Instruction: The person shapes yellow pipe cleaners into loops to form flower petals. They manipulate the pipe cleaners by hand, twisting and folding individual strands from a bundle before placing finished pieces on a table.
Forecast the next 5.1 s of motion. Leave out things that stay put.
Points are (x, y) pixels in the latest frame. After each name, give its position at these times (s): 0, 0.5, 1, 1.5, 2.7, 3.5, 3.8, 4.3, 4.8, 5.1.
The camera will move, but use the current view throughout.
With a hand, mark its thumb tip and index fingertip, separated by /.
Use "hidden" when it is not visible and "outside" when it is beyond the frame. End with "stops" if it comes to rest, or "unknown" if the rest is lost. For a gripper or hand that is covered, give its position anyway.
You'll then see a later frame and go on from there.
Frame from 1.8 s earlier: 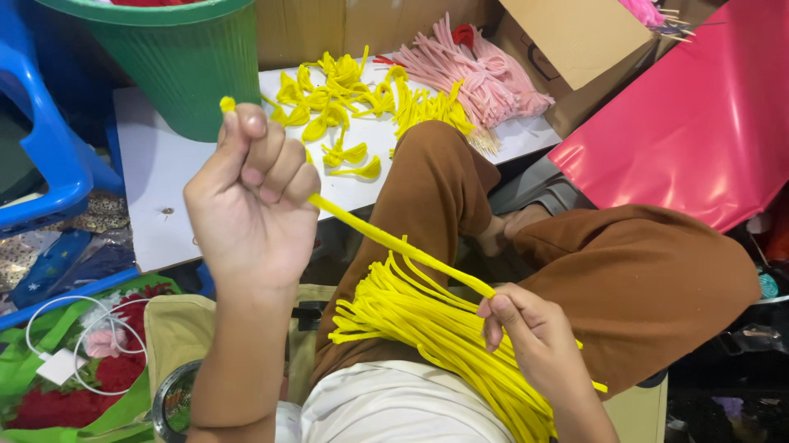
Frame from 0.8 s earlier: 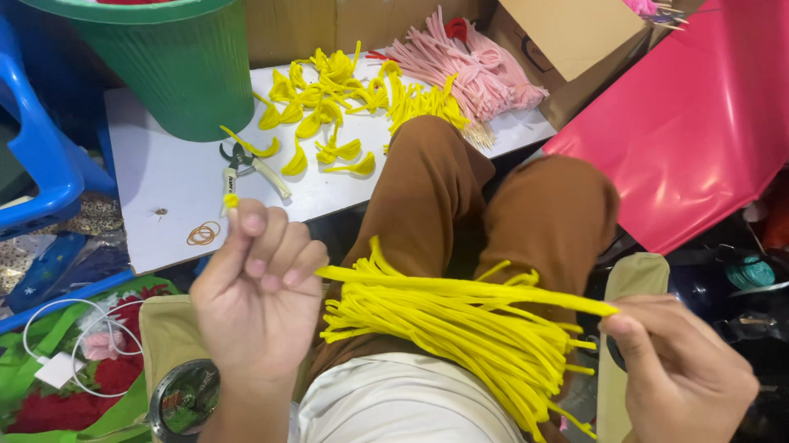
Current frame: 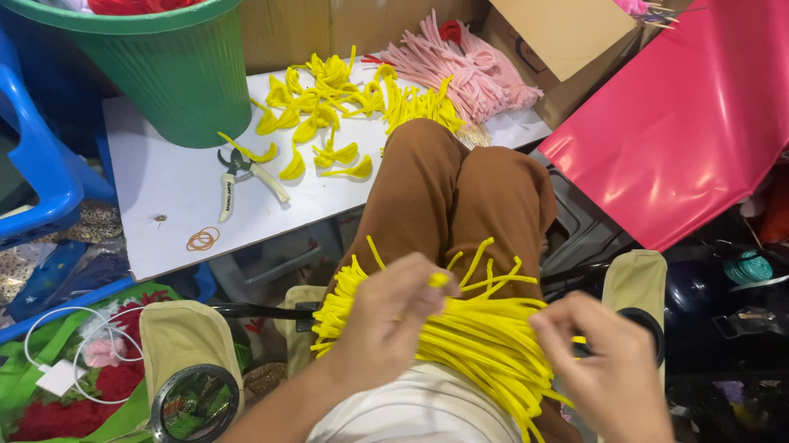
small bunch of yellow pipe cleaners: (450, 302) (497, 324) (344, 253) (334, 249) (440, 286) (482, 320) (394, 308) (376, 305) (412, 290) (397, 297)
large bundle of yellow pipe cleaners: (450, 330) (450, 330) (441, 323) (432, 341) (460, 321) stops
left hand: (437, 288)/(454, 297) (491, 332)/(501, 326) (347, 215)/(364, 237) (339, 216)/(347, 244) (436, 291)/(436, 315) (474, 326)/(478, 344) (373, 239)/(391, 267) (328, 232)/(333, 260) (410, 255)/(421, 289) (371, 230)/(389, 259)
right hand: (539, 321)/(545, 340) (510, 325)/(510, 343) (400, 284)/(426, 281) (414, 379)/(409, 321) (471, 320)/(470, 266) (488, 320)/(488, 290) (420, 320)/(411, 308) (407, 337)/(415, 358) (408, 319)/(392, 330) (413, 312)/(412, 342)

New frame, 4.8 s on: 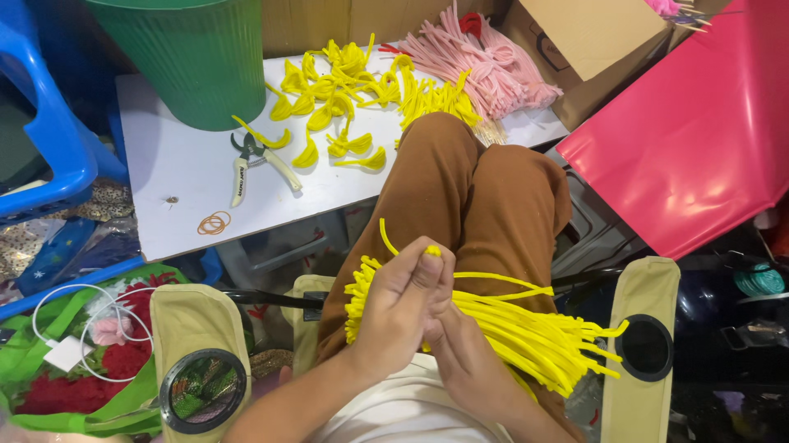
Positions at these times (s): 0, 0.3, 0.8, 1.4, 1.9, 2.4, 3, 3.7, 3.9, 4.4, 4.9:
small bunch of yellow pipe cleaners: (432, 289) (416, 296) (401, 296) (398, 297) (432, 317) (466, 309) (488, 301) (444, 289) (443, 289) (435, 281) (467, 275)
left hand: (435, 255)/(442, 289) (395, 227)/(412, 258) (365, 222)/(381, 250) (366, 208)/(378, 233) (432, 240)/(433, 258) (465, 263)/(478, 297) (482, 296)/(518, 311) (441, 261)/(456, 286) (442, 260)/(453, 280) (429, 244)/(441, 265) (447, 264)/(473, 279)
right hand: (425, 318)/(406, 328) (431, 311)/(426, 341) (427, 330)/(423, 363) (415, 337)/(416, 377) (426, 333)/(423, 332) (462, 330)/(449, 330) (481, 311)/(492, 342) (453, 317)/(448, 303) (452, 313)/(464, 333) (438, 309)/(425, 279) (484, 303)/(505, 281)

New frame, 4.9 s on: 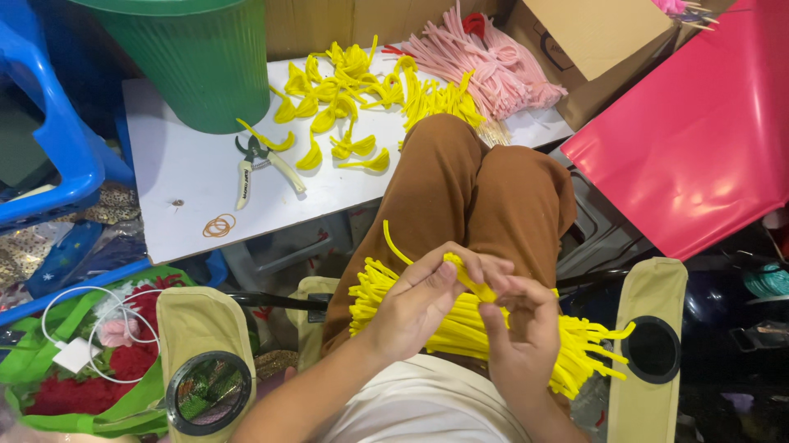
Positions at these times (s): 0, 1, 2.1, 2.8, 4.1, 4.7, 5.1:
small bunch of yellow pipe cleaners: (471, 278) (518, 275) (525, 287) (600, 303) (551, 325) (529, 328) (530, 316)
left hand: (451, 268)/(476, 283) (497, 303)/(492, 304) (492, 310)/(487, 329) (508, 337)/(490, 353) (515, 339)/(512, 335) (489, 299)/(483, 282) (505, 316)/(502, 294)
right hand: (488, 306)/(509, 284) (519, 297)/(520, 305) (524, 308)/(527, 326) (629, 303)/(628, 310) (586, 352)/(596, 316) (528, 340)/(529, 328) (523, 328)/(522, 320)

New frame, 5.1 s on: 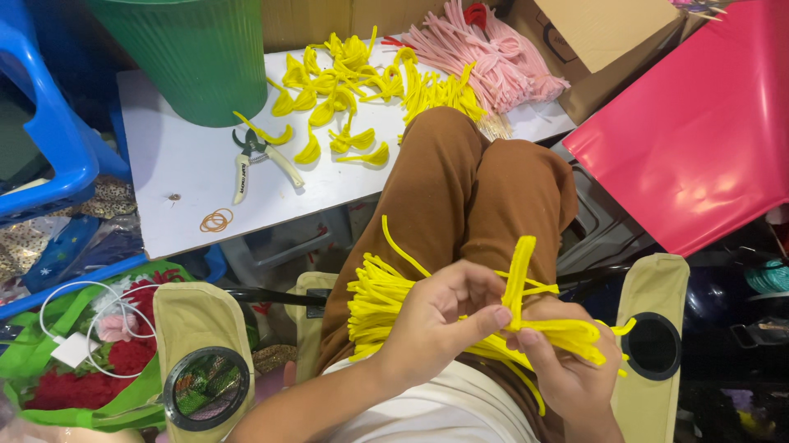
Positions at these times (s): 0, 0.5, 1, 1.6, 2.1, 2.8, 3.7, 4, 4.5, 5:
small bunch of yellow pipe cleaners: (533, 314) (530, 305) (533, 307) (532, 307) (531, 307) (533, 306) (537, 324) (515, 327) (506, 319) (506, 325)
left hand: (507, 315)/(504, 292) (503, 331)/(491, 334) (500, 325)/(485, 335) (496, 341)/(483, 349) (498, 347)/(479, 351) (490, 340)/(474, 349) (492, 359)/(481, 367) (502, 313)/(481, 327) (487, 299)/(472, 317) (491, 297)/(476, 314)
right hand: (525, 326)/(524, 318) (534, 312)/(540, 309) (525, 315)/(531, 312) (526, 308)/(529, 308) (528, 304)/(528, 309) (535, 311)/(533, 321) (521, 339)/(522, 336) (516, 342)/(500, 341) (521, 331)/(508, 332) (527, 343)/(511, 338)

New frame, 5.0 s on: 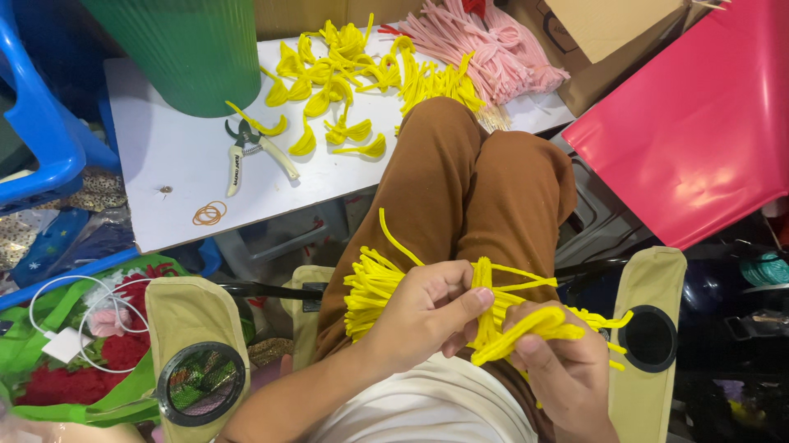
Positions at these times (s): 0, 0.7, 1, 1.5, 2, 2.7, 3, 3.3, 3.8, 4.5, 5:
small bunch of yellow pipe cleaners: (505, 320) (498, 279) (486, 281) (475, 286) (429, 278) (473, 282) (473, 282) (481, 305) (502, 310) (506, 307) (478, 250)
left hand: (491, 292)/(475, 309) (472, 300)/(473, 287) (465, 290)/(462, 296) (452, 287)/(447, 300) (394, 255)/(392, 268) (491, 287)/(494, 259) (487, 295)/(469, 297) (492, 302)/(471, 310) (509, 321)/(512, 316) (513, 325)/(524, 343) (470, 282)/(507, 233)
right hand: (526, 339)/(510, 334) (493, 309)/(498, 305) (486, 314)/(495, 315) (481, 325)/(494, 320) (458, 334)/(473, 350) (499, 310)/(505, 318) (489, 319)/(493, 317) (502, 328)/(500, 319) (523, 302)/(531, 305) (520, 281)/(510, 286) (474, 299)/(485, 286)

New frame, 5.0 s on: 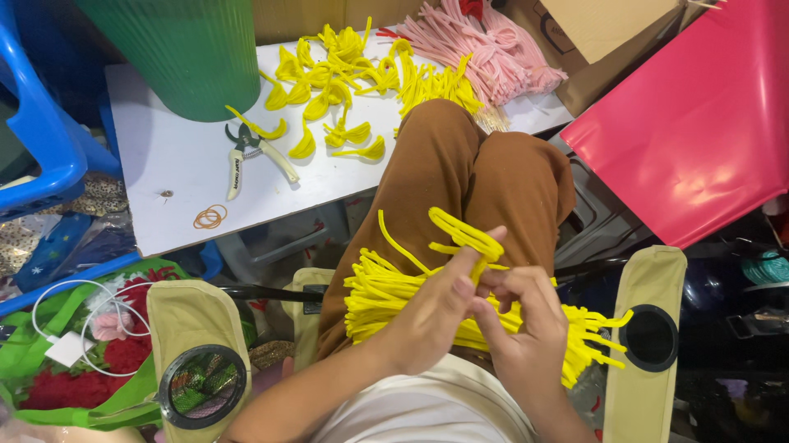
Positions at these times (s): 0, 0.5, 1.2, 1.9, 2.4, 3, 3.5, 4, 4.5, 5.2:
small bunch of yellow pipe cleaners: (475, 249) (479, 257) (481, 257) (507, 275) (500, 275) (489, 272) (483, 273) (443, 234) (448, 243) (440, 235)
single yellow pipe cleaner: (487, 267) (487, 267) (487, 267) (487, 267) (487, 267) (487, 267) (487, 267) (476, 265) (484, 259) (500, 247)
left hand: (466, 280)/(504, 231) (496, 304)/(502, 261) (493, 299)/(500, 245) (485, 290)/(509, 323) (477, 288)/(509, 313) (475, 286)/(471, 344) (485, 287)/(467, 326) (445, 258)/(454, 252) (447, 267)/(464, 259) (438, 252)/(458, 249)
right hand: (472, 298)/(483, 285) (523, 285)/(528, 280) (537, 292)/(539, 281) (527, 296)/(553, 283) (526, 295)/(520, 285) (512, 298)/(509, 283) (508, 295)/(502, 271) (470, 263)/(475, 262) (474, 271)/(474, 271) (521, 250)/(512, 248)

